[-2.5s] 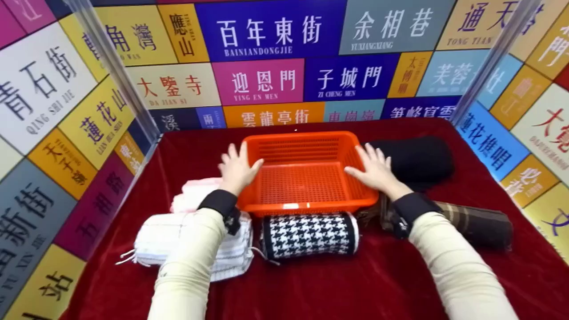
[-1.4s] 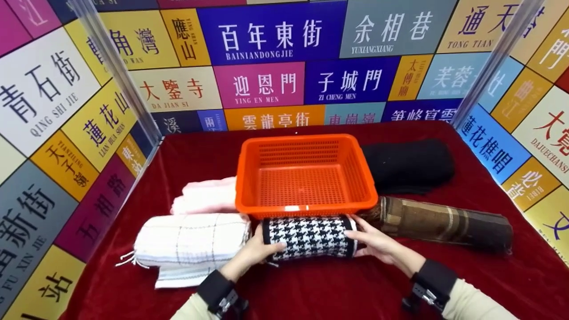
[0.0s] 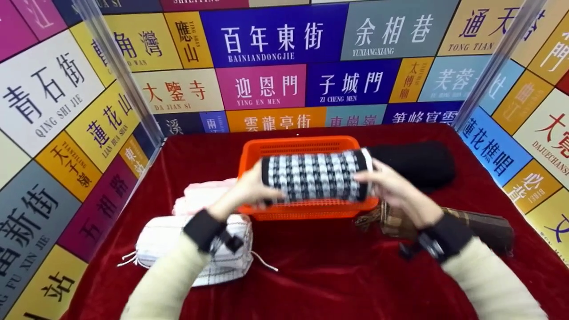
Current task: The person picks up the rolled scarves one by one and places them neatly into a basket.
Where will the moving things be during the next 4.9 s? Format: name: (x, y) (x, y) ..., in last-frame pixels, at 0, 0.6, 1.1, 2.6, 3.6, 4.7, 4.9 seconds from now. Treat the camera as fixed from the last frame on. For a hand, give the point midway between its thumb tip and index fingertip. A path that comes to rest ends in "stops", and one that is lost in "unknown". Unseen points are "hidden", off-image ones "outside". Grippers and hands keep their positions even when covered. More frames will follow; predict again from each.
black and white houndstooth rolled scarf: (316, 176) (309, 154) (305, 166) stops
brown plaid rolled scarf: (449, 226) (449, 226) (449, 226) hidden (450, 216) (319, 254) (313, 246)
left hand: (286, 175) (281, 145) (279, 156) (290, 253) (293, 248) (296, 220) (299, 235)
right hand: (359, 164) (346, 145) unknown

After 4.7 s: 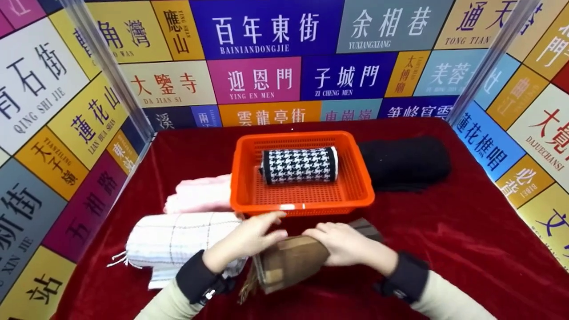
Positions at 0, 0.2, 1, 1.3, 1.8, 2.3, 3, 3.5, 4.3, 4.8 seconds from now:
brown plaid rolled scarf: (316, 253) (309, 245) (312, 245) (311, 245) (312, 242) (321, 201) (306, 179) (302, 190) stops
left hand: (292, 219) (295, 233) (282, 243) (279, 246) (277, 242) (274, 195) (273, 169) (269, 191) (272, 178) (215, 208)
right hand: (317, 241) (311, 235) (350, 234) (350, 232) (353, 233) (372, 192) (349, 170) (346, 188) (340, 166) (382, 218)

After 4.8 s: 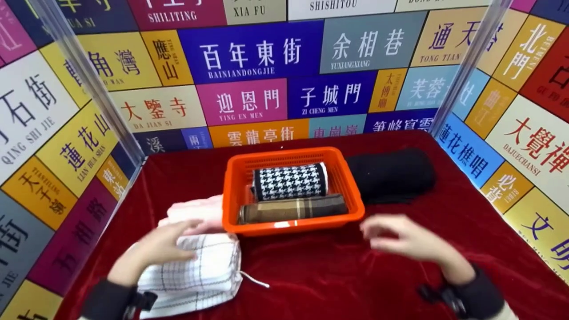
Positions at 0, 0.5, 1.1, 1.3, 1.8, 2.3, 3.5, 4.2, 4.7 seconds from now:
white checked rolled scarf: (182, 271) (181, 272) (182, 274) (181, 275) (213, 257) (300, 271) (308, 269) (308, 269) (308, 263)
left hand: (206, 230) (206, 251) (205, 264) (204, 263) (229, 246) (310, 258) (282, 260) (275, 263) (273, 257)
right hand: (371, 230) (377, 262) (374, 261) (374, 260) (376, 259) (370, 253) (343, 252) (348, 251) (351, 246)

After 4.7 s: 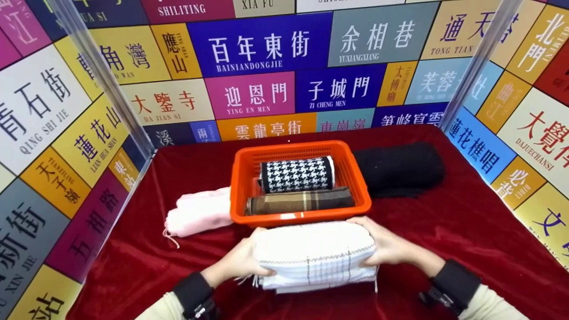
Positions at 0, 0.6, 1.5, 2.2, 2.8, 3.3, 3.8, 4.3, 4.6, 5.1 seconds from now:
white checked rolled scarf: (314, 253) (303, 174) stops
black rolled scarf: (398, 169) (398, 169) (398, 169) (398, 169) (398, 169) (398, 169) (398, 169) (398, 165) (406, 161) (408, 129)
left hand: (280, 248) (271, 172) (279, 172) (276, 174) (273, 224) (271, 243) (272, 246) (269, 247) (266, 244) (273, 236)
right hand: (358, 238) (347, 161) (343, 170) (346, 163) (399, 165) (388, 161) (385, 169) (383, 167) (398, 157) (416, 134)

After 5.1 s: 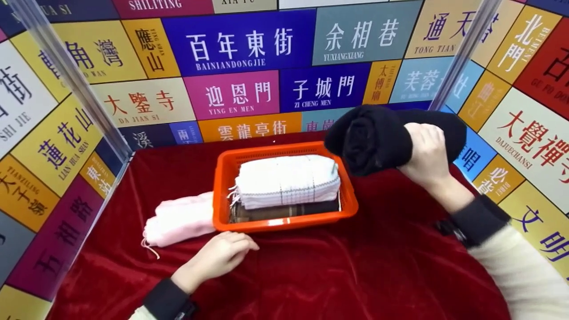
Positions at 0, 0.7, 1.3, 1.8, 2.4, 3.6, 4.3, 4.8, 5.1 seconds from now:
black rolled scarf: (397, 139) (317, 254) (309, 258) (307, 263) (304, 262) (293, 182) (294, 193) stops
left hand: (258, 244) (278, 213) (280, 247) (271, 253) (266, 250) (246, 169) (252, 189) (274, 193) (272, 194)
right hand: (402, 137) (321, 243) (290, 267) (347, 241) (347, 240) (343, 159) (343, 180) (326, 188) (324, 188)

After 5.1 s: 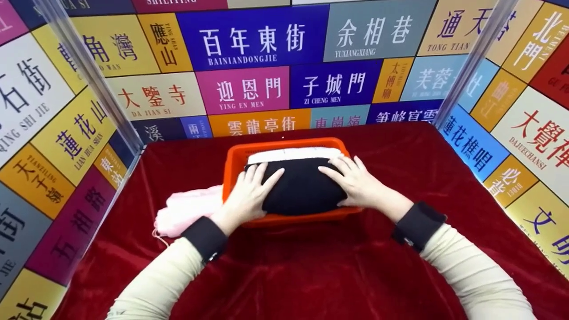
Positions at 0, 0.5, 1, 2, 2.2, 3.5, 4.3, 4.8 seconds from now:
pale pink rolled scarf: (190, 210) (190, 210) (190, 210) (192, 209) (191, 208) (289, 235) (304, 258) (303, 259)
left hand: (281, 188) (279, 190) (245, 188) (216, 201) (215, 200) (284, 223) (311, 257) (289, 257)
right hand: (334, 184) (335, 185) (370, 175) (408, 181) (407, 182) (399, 184) (337, 251) (322, 254)

